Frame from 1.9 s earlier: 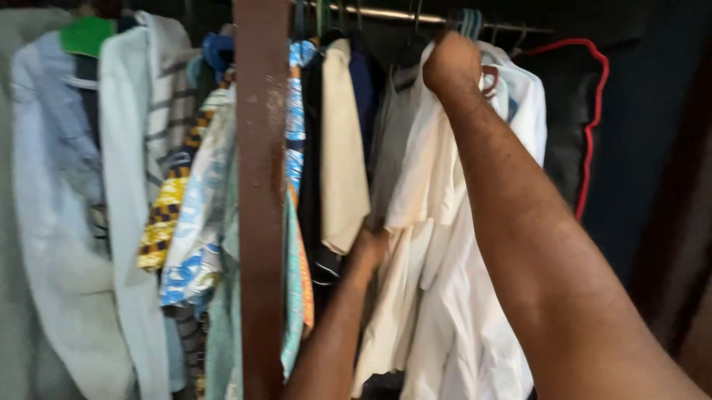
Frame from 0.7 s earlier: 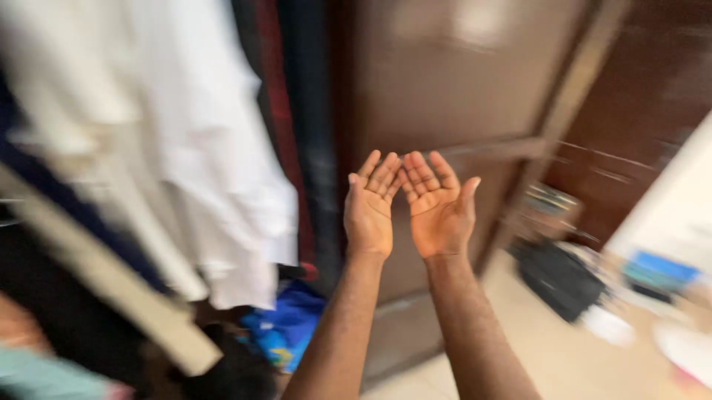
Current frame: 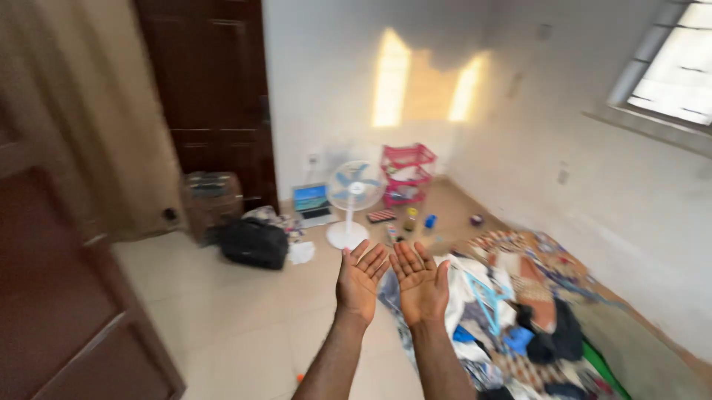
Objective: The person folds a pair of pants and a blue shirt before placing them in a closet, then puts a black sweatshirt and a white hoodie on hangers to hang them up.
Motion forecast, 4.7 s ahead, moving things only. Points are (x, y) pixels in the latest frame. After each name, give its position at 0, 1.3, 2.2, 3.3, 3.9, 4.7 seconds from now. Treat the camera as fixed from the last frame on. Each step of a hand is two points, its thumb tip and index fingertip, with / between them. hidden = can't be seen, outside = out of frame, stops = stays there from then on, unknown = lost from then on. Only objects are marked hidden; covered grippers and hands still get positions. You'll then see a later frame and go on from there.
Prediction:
cream garment with black drawstring: (467, 287) (467, 287) (459, 259) (494, 213) (520, 157) (546, 147)
light blue plastic hanger: (486, 300) (486, 300) (486, 300) (512, 264) (548, 208) (592, 144)
left hand: (340, 250)/(366, 240) (465, 186)/(477, 195) (477, 242)/(473, 242) (503, 174)/(495, 178) (529, 122)/(527, 118) (515, 145)/(518, 137)
right hand: (447, 260)/(414, 244) (588, 249)/(568, 240) (494, 269)/(492, 274) (520, 230)/(512, 232) (554, 176)/(544, 182) (581, 121)/(573, 124)

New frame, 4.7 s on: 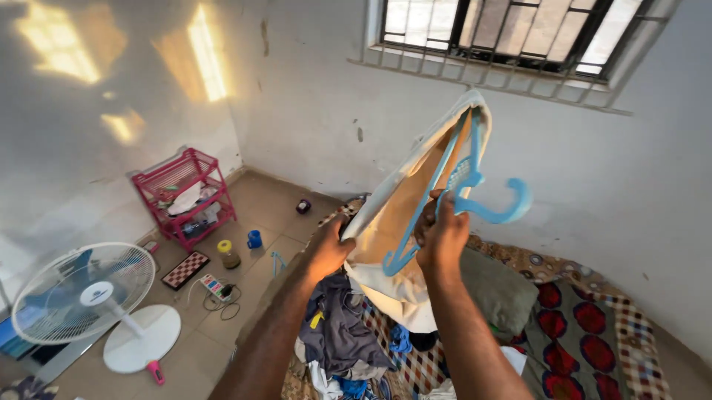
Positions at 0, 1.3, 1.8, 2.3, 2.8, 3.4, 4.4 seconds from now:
cream garment with black drawstring: (400, 228) (397, 311) (370, 321) (337, 342) (344, 323) (370, 325) (368, 324)
light blue plastic hanger: (451, 191) (421, 243) (375, 240) (364, 264) (370, 218) (401, 245) (390, 232)
left hand: (352, 238)/(350, 217) (350, 157)/(355, 173) (394, 111)/(402, 133) (373, 148)/(376, 166) (372, 119)/(380, 144) (324, 100)/(331, 130) (231, 207)/(213, 201)
right hand: (449, 195)/(435, 197) (429, 261)/(437, 257) (373, 273)/(370, 262) (370, 247)/(374, 231) (347, 234)/(373, 190) (378, 256)/(404, 206) (382, 244)/(371, 210)

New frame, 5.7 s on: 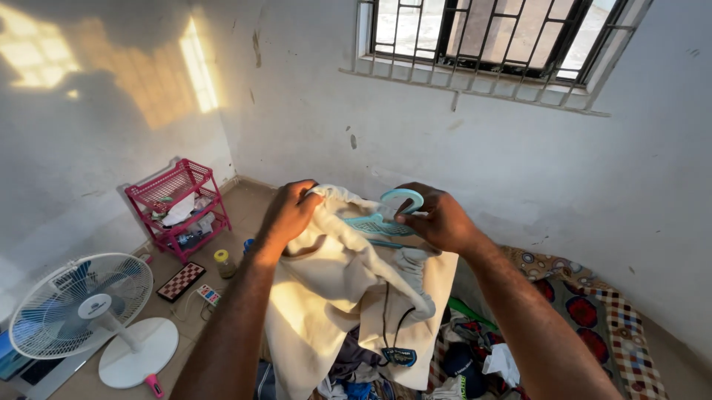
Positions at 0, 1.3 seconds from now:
cream garment with black drawstring: (350, 289) (365, 305)
left hand: (321, 194)/(317, 199) (385, 225)/(375, 205)
right hand: (399, 217)/(398, 208) (417, 245)/(412, 226)

